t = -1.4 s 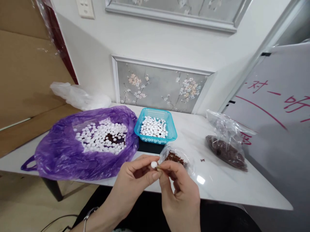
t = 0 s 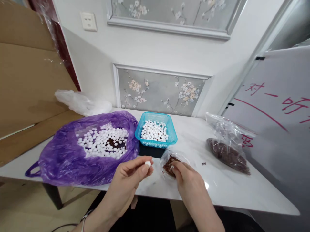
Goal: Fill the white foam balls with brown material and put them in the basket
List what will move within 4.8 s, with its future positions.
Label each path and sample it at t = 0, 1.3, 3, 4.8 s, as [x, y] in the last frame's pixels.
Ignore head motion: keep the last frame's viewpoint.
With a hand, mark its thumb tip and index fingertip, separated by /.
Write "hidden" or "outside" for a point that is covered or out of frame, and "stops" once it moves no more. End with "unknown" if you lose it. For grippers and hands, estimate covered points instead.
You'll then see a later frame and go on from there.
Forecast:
left hand: [150, 166]/[150, 160] [123, 137]/[122, 132] [34, 132]/[35, 130] [107, 151]/[110, 153]
right hand: [177, 167]/[170, 165] [164, 170]/[165, 173] unknown

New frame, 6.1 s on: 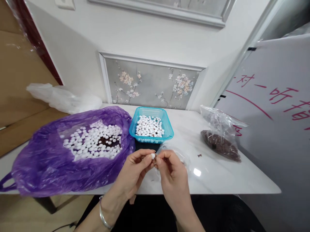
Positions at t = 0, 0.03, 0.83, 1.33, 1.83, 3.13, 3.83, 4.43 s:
white foam ball: [153, 156] [153, 156] [148, 149] [148, 145] [148, 135] hidden hidden hidden
left hand: [155, 157]/[153, 153] [155, 157]/[152, 154] [148, 150]/[148, 145] [151, 147]/[149, 141] [151, 136]/[149, 133] [122, 134]/[123, 132] [156, 158]/[157, 154] [158, 161]/[159, 157]
right hand: [160, 157]/[158, 164] [159, 157]/[157, 163] [158, 151]/[155, 151] [174, 161]/[165, 163] [166, 164]/[161, 168] [169, 160]/[162, 160] [172, 160]/[167, 157] [162, 168]/[158, 167]

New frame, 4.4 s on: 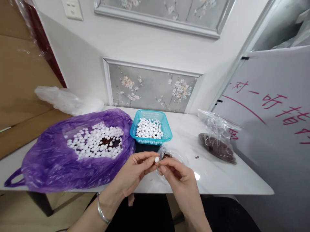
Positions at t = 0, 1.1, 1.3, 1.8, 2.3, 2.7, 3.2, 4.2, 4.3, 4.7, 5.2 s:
white foam ball: [157, 159] [155, 164] [155, 163] [149, 158] [145, 155] [145, 152] [146, 153] [147, 158] [147, 158] [147, 160] [143, 137]
left hand: [158, 159]/[159, 156] [155, 163]/[158, 163] [158, 169]/[159, 162] [152, 162]/[152, 155] [150, 158]/[149, 152] [147, 154]/[147, 148] [148, 154]/[148, 150] [149, 163]/[155, 167] [149, 163]/[155, 166] [146, 159]/[152, 155] [148, 141]/[147, 133]
right hand: [161, 166]/[158, 165] [157, 166]/[164, 160] [157, 166]/[163, 162] [164, 164]/[164, 156] [166, 163]/[165, 155] [166, 164]/[165, 155] [169, 164]/[166, 159] [159, 173]/[145, 162] [159, 174]/[144, 165] [174, 166]/[170, 148] [165, 167]/[160, 169]

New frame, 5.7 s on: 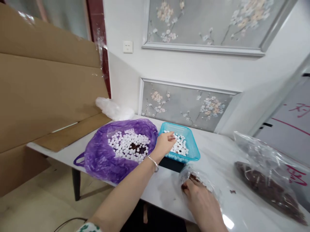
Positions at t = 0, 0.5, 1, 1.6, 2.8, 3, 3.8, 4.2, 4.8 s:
white foam ball: hidden hidden hidden [184, 171] [187, 180] [187, 181] [185, 179] [183, 179] [179, 178]
left hand: [178, 136]/[177, 133] [144, 145]/[144, 140] unknown
right hand: [190, 187]/[184, 189] [194, 182]/[186, 183] [201, 183]/[194, 184] [199, 186]/[195, 186] [193, 186]/[194, 189] [192, 186]/[194, 189] [188, 186]/[188, 180] [187, 186]/[183, 180] [204, 188]/[198, 183]

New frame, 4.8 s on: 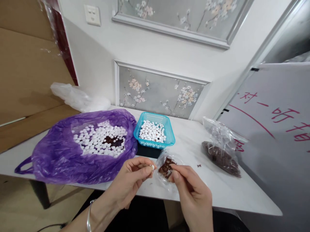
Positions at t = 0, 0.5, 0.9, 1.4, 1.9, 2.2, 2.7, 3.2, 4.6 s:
white foam ball: [152, 168] [153, 162] [158, 126] hidden hidden hidden hidden hidden hidden
white foam ball: hidden hidden hidden hidden [121, 142] [139, 154] [160, 168] [159, 170] [154, 167]
left hand: [154, 167]/[153, 167] [155, 161]/[155, 160] [159, 123]/[161, 123] [130, 131]/[130, 128] [127, 142]/[127, 141] [139, 157]/[140, 154] [162, 169]/[163, 168] [162, 172]/[162, 171] [158, 171]/[159, 166]
right hand: [175, 172]/[170, 169] [167, 174]/[160, 171] [168, 173]/[163, 170] [168, 172]/[162, 173] [168, 168]/[164, 169] [169, 167]/[167, 166] [167, 178]/[169, 178] [161, 177]/[163, 179] [165, 176]/[163, 174]

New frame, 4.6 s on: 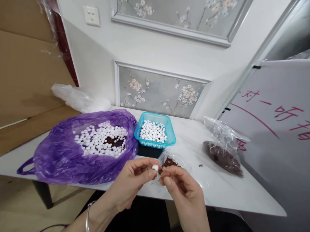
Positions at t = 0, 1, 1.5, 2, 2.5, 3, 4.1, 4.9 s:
white foam ball: [155, 168] [151, 165] [162, 170] [164, 176] [161, 173] [158, 169] hidden hidden
left hand: [159, 172]/[159, 166] [153, 163]/[154, 163] [162, 179]/[167, 168] [160, 179]/[172, 177] [157, 180]/[173, 176] [159, 174]/[161, 165] [117, 139]/[117, 138] [125, 142]/[125, 142]
right hand: [165, 176]/[164, 174] [170, 174]/[167, 175] [171, 182]/[169, 181] [173, 182]/[167, 181] [171, 179]/[166, 182] [178, 167]/[172, 166] [169, 169]/[165, 173] [169, 166]/[167, 171]

